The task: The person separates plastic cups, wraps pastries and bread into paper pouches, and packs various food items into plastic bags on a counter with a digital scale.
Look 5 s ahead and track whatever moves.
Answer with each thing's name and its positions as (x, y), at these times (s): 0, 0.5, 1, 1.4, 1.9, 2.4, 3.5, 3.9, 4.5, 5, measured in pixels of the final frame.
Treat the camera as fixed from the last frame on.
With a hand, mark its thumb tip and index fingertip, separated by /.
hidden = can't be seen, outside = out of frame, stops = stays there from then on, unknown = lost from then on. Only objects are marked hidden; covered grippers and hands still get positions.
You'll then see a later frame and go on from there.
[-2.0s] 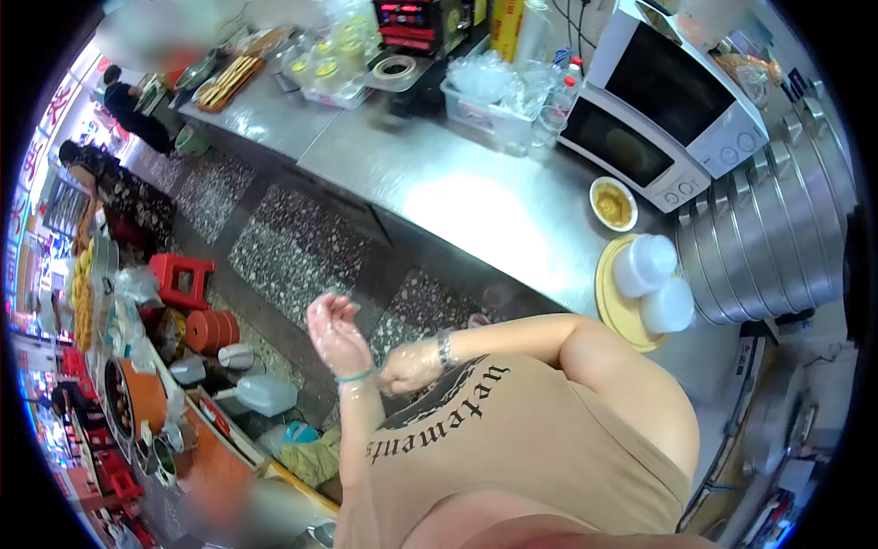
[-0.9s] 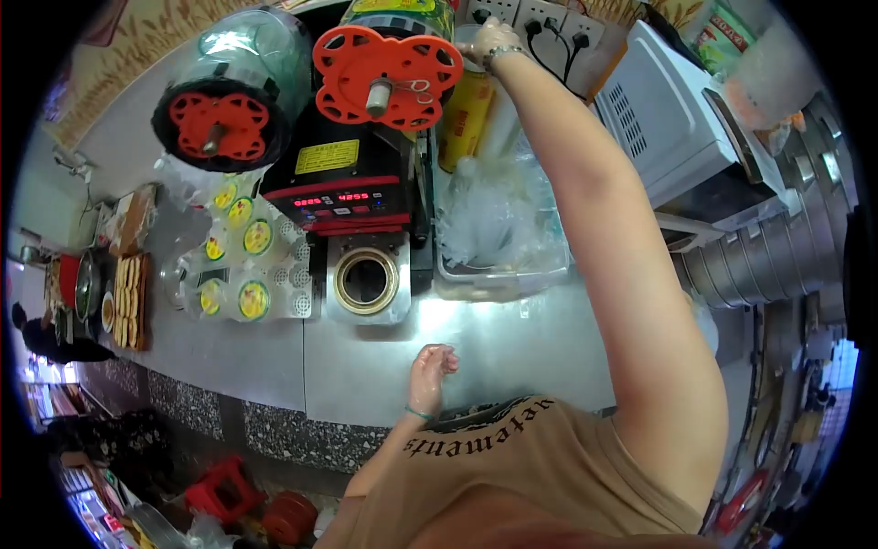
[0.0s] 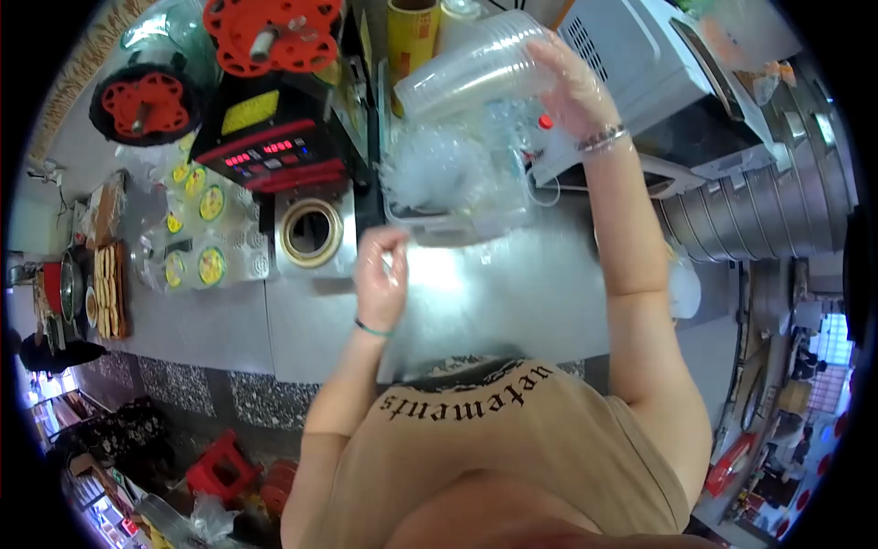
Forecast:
stack of clear plastic cups: (473, 69) (526, 255) (554, 307) (527, 310) (517, 321) (517, 323) (502, 299) (495, 280) (489, 264) (483, 261)
clear plastic cup: hidden hidden hidden (573, 267) (591, 228) (519, 267) (532, 272) stops
clear plastic cup: hidden hidden hidden hidden hidden hidden hidden (567, 221) (602, 205) (590, 231)
left hand: (400, 252)/(401, 238) (534, 294)/(521, 213) (549, 356)/(536, 263) (535, 332)/(513, 273) (539, 358)/(478, 310) (540, 363)/(477, 311) (530, 309)/(499, 258) (513, 301)/(480, 253) (519, 285)/(456, 231) (508, 284)/(453, 239)
right hand: (536, 44)/(517, 32) (544, 285)/(551, 197) (554, 347)/(566, 268) (578, 333)/(598, 238) (604, 262)/(631, 198) (516, 288)/(534, 246) (530, 302)/(532, 296) (593, 255)/(595, 250) (607, 250)/(610, 241) (592, 269)/(591, 260)

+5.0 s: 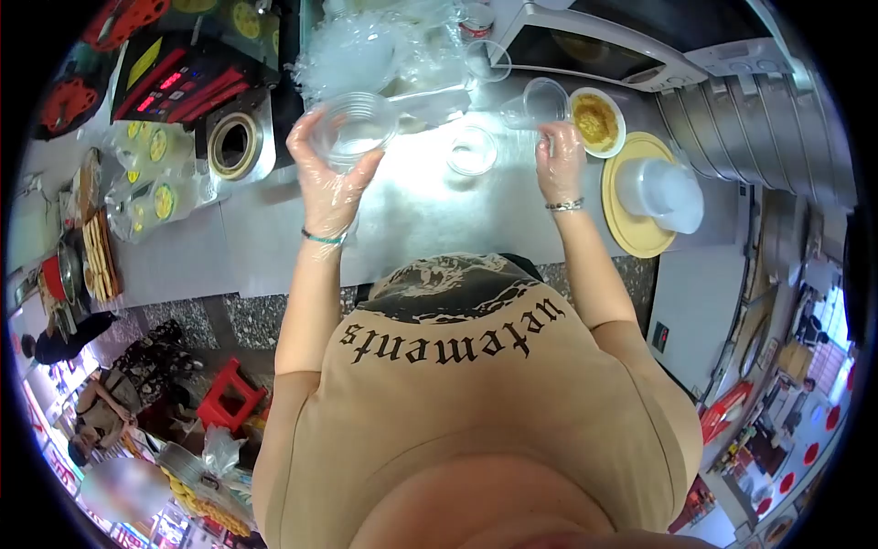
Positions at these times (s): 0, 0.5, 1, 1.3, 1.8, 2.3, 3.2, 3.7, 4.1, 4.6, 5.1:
stack of clear plastic cups: (354, 130) (381, 137) (389, 175) (431, 190) outside outside hidden hidden hidden hidden hidden
clear plastic cup: (471, 150) (470, 150) (438, 146) hidden hidden hidden hidden hidden hidden hidden hidden
clear plastic cup: (543, 104) (504, 137) (504, 137) (504, 137) (504, 137) (504, 137) (504, 137) hidden hidden hidden hidden
left hand: (387, 154)/(318, 113) (414, 166)/(351, 118) (415, 204)/(371, 152) (436, 224)/(405, 149) (327, 131)/(299, 109) (338, 152)/(315, 129) (372, 343)/(386, 325) (293, 507)/(285, 496) (261, 501)/(254, 493) (162, 458)/(160, 454) (126, 437)/(123, 435)
right hand: (542, 146)/(538, 134) (478, 171)/(492, 125) (440, 172)/(455, 99) (428, 208)/(434, 146) outside outside (385, 341)/(387, 346) (284, 494)/(309, 499) (273, 481)/(278, 481) (177, 446)/(178, 448) (133, 447)/(134, 447)

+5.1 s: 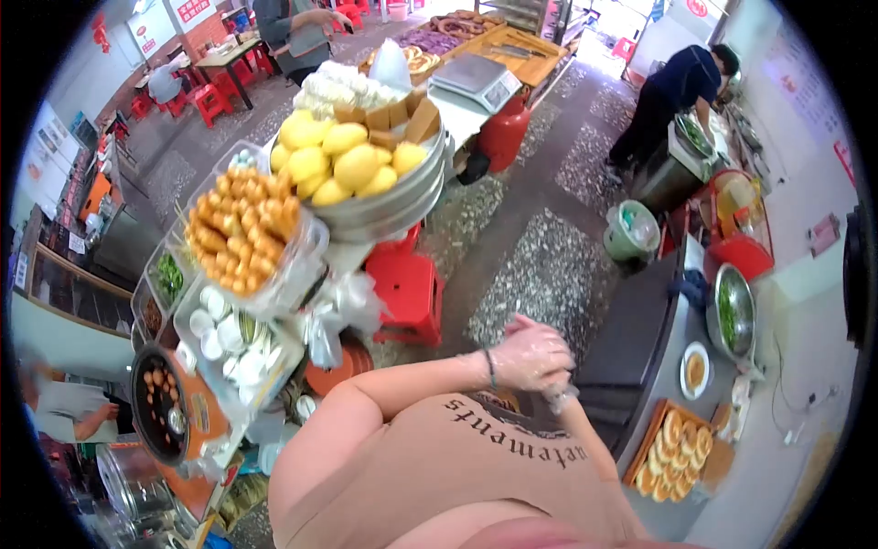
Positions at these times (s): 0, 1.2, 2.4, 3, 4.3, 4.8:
white paper pouch with green print: hidden (466, 99) (466, 99) (466, 99) (497, 26) (538, 24)
left hand: (555, 381)/(568, 366) (601, 53)/(604, 57) (550, 27)/(537, 27) (486, 77)/(477, 80) (513, 25)/(511, 24) (544, 18)/(545, 13)
right hand: (523, 337)/(519, 321) (594, 59)/(593, 63) (552, 28)/(543, 27) (528, 41)/(519, 42) (515, 19)/(509, 23) (545, 19)/(543, 23)

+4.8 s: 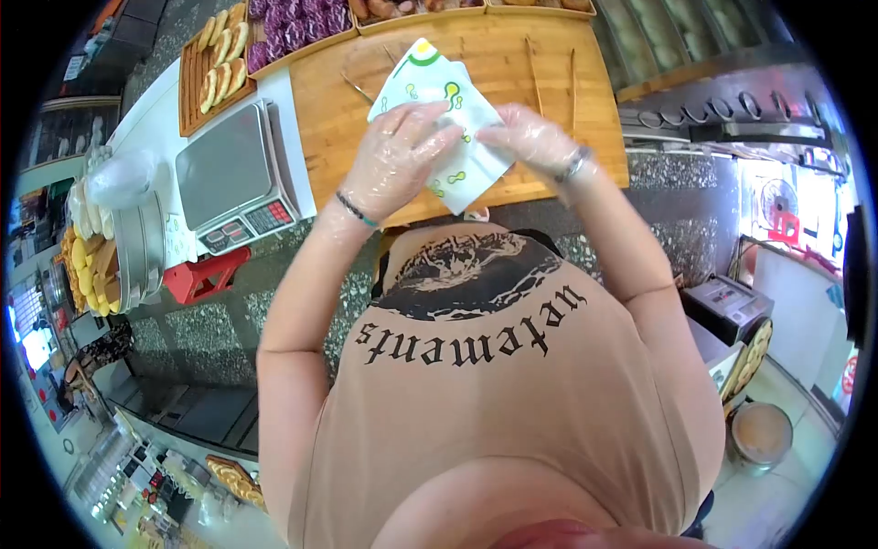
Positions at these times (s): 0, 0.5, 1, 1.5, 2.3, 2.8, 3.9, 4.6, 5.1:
white paper pouch with green print: (442, 126) (471, 155) (472, 175) (456, 146) (417, 173) (478, 132) (447, 103) (439, 49) (461, 90)
golden fried pastry: outside outside outside outside outside outside outside (496, 25) hidden
left hand: (427, 148)/(452, 130) (483, 172)/(487, 166) (471, 171)/(461, 153) (440, 149)/(434, 145) (419, 143)/(416, 144) (474, 102)/(472, 105) (431, 105)/(429, 102) (447, 53)/(457, 41) (479, 95)/(484, 84)
right hand: (476, 135)/(466, 138) (521, 115)/(479, 123) (490, 142)/(482, 104) (490, 168)/(498, 109) (470, 180)/(456, 169) (551, 76)/(520, 76) outside (486, 53)/(475, 33) (490, 90)/(480, 81)

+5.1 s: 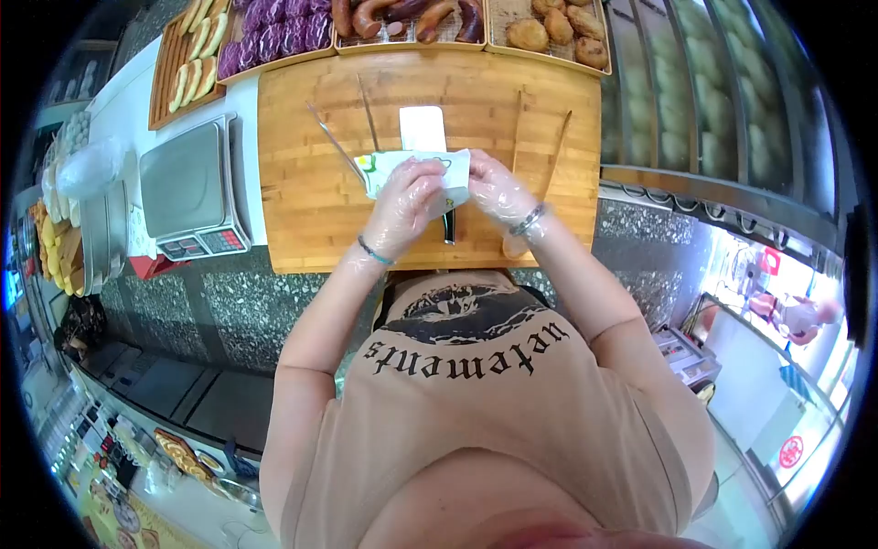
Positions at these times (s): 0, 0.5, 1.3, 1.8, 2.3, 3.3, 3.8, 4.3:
white paper pouch with green print: (416, 178) (438, 154) (446, 121) (451, 118) (451, 118) (451, 118) hidden hidden
white paper pouch with green print: (140, 231) (140, 231) (140, 231) (138, 229) (120, 242) (644, 353) (737, 337) (780, 305)
left hand: (432, 192)/(439, 184) (442, 171)/(443, 164) (237, 184)/(223, 176) (150, 232)/(148, 241) (129, 247)/(131, 246) (634, 372)/(643, 369) (738, 345)/(738, 342) (786, 300)/(786, 299)
right hand: (451, 177)/(445, 160) (490, 156)/(478, 140) (492, 126)/(495, 120) (292, 188)/(285, 170) (250, 236)/(241, 218) (641, 365)/(634, 357) (730, 349)/(728, 340) (778, 300)/(776, 294)

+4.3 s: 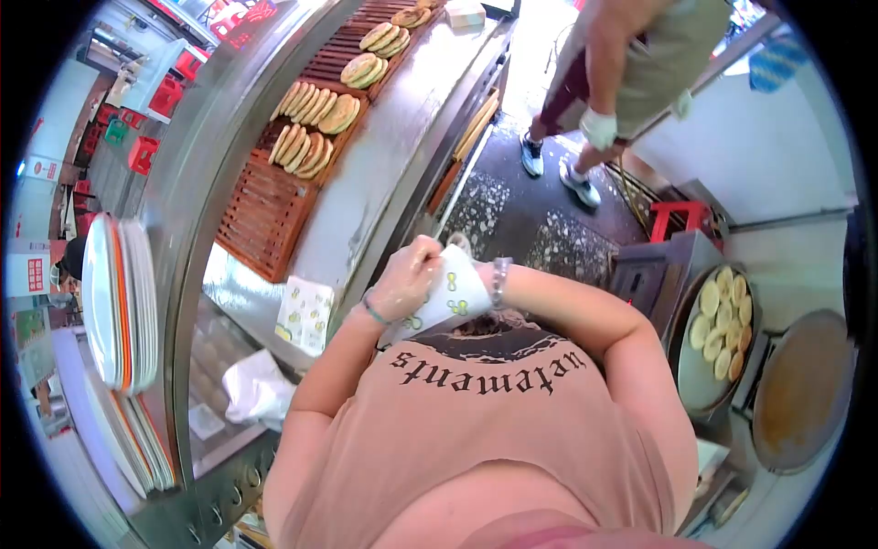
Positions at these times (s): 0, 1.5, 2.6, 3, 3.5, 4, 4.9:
white paper pouch with green print: (446, 291) (450, 30) (449, 26) outside outside outside (363, 538)
browned round flatbread: (410, 16) outside (412, 5) outside outside (391, 66) outside
left hand: (436, 262)/(435, 255) (436, 51)/(435, 56) (434, 49)/(433, 53) (404, 33)/(401, 34) (413, 9)/(409, 5) (413, 13)/(405, 12) (375, 505)/(367, 507)
right hand: (435, 293)/(420, 292) outside/(391, 2) (410, 17)/(414, 18) (435, 1)/(427, 4) (413, 3)/(408, 13) (413, 10)/(395, 26) (323, 469)/(349, 482)

